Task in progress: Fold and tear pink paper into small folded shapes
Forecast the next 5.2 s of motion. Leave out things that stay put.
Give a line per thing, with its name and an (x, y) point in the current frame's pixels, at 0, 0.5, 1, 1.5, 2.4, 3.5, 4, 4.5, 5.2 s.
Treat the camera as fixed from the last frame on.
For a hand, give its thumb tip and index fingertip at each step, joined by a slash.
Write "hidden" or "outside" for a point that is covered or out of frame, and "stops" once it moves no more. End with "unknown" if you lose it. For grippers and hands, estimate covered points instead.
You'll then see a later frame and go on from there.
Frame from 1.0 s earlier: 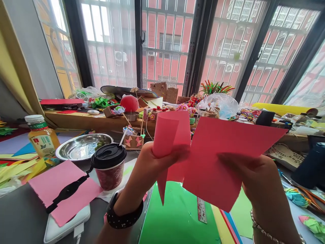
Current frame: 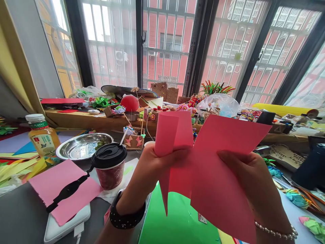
pink paper sheet: (206, 163) (202, 155) (202, 153) (202, 154) (202, 150) (203, 150) (202, 149) (204, 144) (203, 144)
left hand: (189, 151)/(189, 146) (186, 151)/(184, 145) (187, 150)/(185, 145) (187, 152)/(183, 144) (185, 147)/(180, 143) (185, 149)/(179, 140) (184, 144)/(177, 133) (184, 146)/(176, 139) (184, 146)/(175, 137)
right hand: (216, 152)/(215, 152) (217, 150)/(219, 150) (217, 148)/(218, 148) (218, 149)/(220, 149) (218, 148)/(219, 148) (218, 149)/(218, 150) (218, 147)/(218, 148) (221, 146)/(220, 146) (220, 148)/(221, 147)

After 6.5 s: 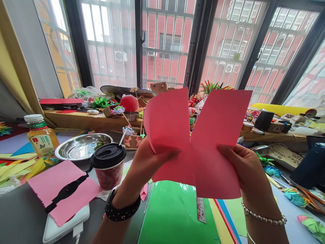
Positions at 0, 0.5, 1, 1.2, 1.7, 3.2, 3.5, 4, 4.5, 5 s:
pink paper sheet: (203, 145) (201, 145) (197, 146) (198, 146) (198, 154) (194, 136) (204, 129) (203, 139) (203, 142) (202, 136)
left hand: (182, 150)/(178, 138) (182, 150)/(176, 137) (178, 147)/(172, 136) (179, 146)/(173, 136) (181, 149)/(175, 138) (173, 149)/(171, 138) (167, 141)/(168, 129) (175, 144)/(175, 142) (175, 143)/(171, 147) (173, 141)/(169, 147)
right hand: (218, 144)/(218, 144) (215, 144)/(215, 145) (214, 145)/(212, 145) (213, 145)/(213, 146) (213, 146)/(211, 148) (214, 148)/(213, 145) (220, 144)/(218, 141) (221, 145)/(218, 142) (215, 142)/(214, 144) (213, 142)/(211, 143)

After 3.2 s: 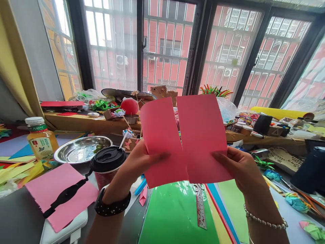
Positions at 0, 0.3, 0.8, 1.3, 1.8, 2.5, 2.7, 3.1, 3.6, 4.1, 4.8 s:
pink paper sheet: (194, 141) (204, 133) (203, 143) (203, 146) (202, 140) (199, 133) (196, 136) (195, 148) (196, 142) (196, 146) (196, 143)
left hand: (174, 153)/(172, 142) (168, 145)/(169, 133) (175, 148)/(175, 147) (175, 147)/(172, 152) (174, 146)/(170, 151) (173, 143)/(169, 150) (171, 143)/(168, 148) (172, 143)/(167, 149) (172, 142)/(167, 150) (174, 144)/(168, 149) (173, 144)/(167, 152)
right hand: (213, 152)/(213, 149) (220, 149)/(218, 145) (220, 149)/(218, 146) (215, 147)/(214, 149) (212, 146)/(211, 147) (210, 146)/(210, 146) (208, 146)/(208, 146) stops

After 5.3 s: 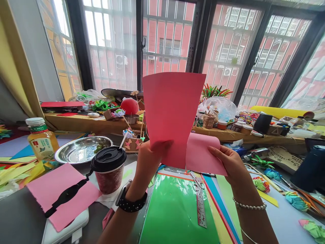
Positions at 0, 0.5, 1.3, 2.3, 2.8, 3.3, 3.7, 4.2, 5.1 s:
pink paper sheet: (196, 148) (195, 146) (195, 146) (199, 149) (213, 142) (220, 141) (211, 133) (210, 141) (188, 147)
pink paper half-sheet: hidden hidden hidden hidden (172, 128) (170, 181) (161, 196) stops
left hand: (172, 143)/(166, 150) (172, 142)/(166, 148) (172, 142)/(166, 147) (173, 142)/(168, 147) (170, 144)/(169, 148) (170, 160)/(171, 159) (189, 157)/(191, 156) (174, 149)/(172, 157) (181, 146)/(184, 148)
right hand: (208, 147)/(207, 146) (207, 147)/(205, 145) (206, 147)/(205, 145) (204, 147)/(203, 145) (219, 141)/(219, 139) (230, 138)/(234, 133) (215, 142)/(228, 127) (218, 142)/(223, 136) (208, 152)/(202, 137)

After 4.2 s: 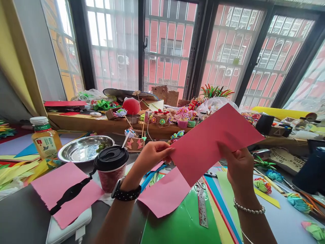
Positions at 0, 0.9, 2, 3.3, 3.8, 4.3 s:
pink paper sheet: (213, 141) (191, 147) (193, 166) (193, 166) (195, 168) (196, 170)
left hand: (176, 149)/(175, 156) (184, 146)/(187, 148) (186, 161)/(189, 156) (182, 157)/(183, 155) (181, 156)/(182, 155) (182, 154)/(183, 157)
right hand: (221, 143)/(226, 136) (211, 153)/(206, 138) (204, 151)/(200, 148) (200, 152)/(201, 150) stops

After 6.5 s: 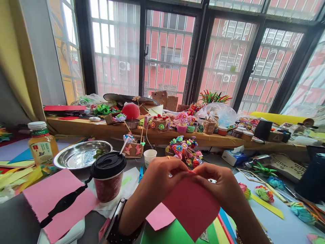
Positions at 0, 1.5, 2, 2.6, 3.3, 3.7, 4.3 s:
pink paper sheet: (192, 202) (183, 174) (189, 179) (191, 177) (188, 170) (193, 179) (187, 172)
left hand: (187, 173)/(189, 176) (177, 158)/(182, 160) (179, 166)/(183, 169) (188, 170)/(191, 172) (179, 165)/(182, 167) (177, 165)/(182, 166) (180, 163)/(183, 165)
right hand: (192, 177)/(190, 178) (202, 161)/(201, 157) (200, 172)/(194, 173) (200, 173)/(196, 173) (211, 158)/(208, 154) (201, 170)/(196, 171) (207, 165)/(202, 165)

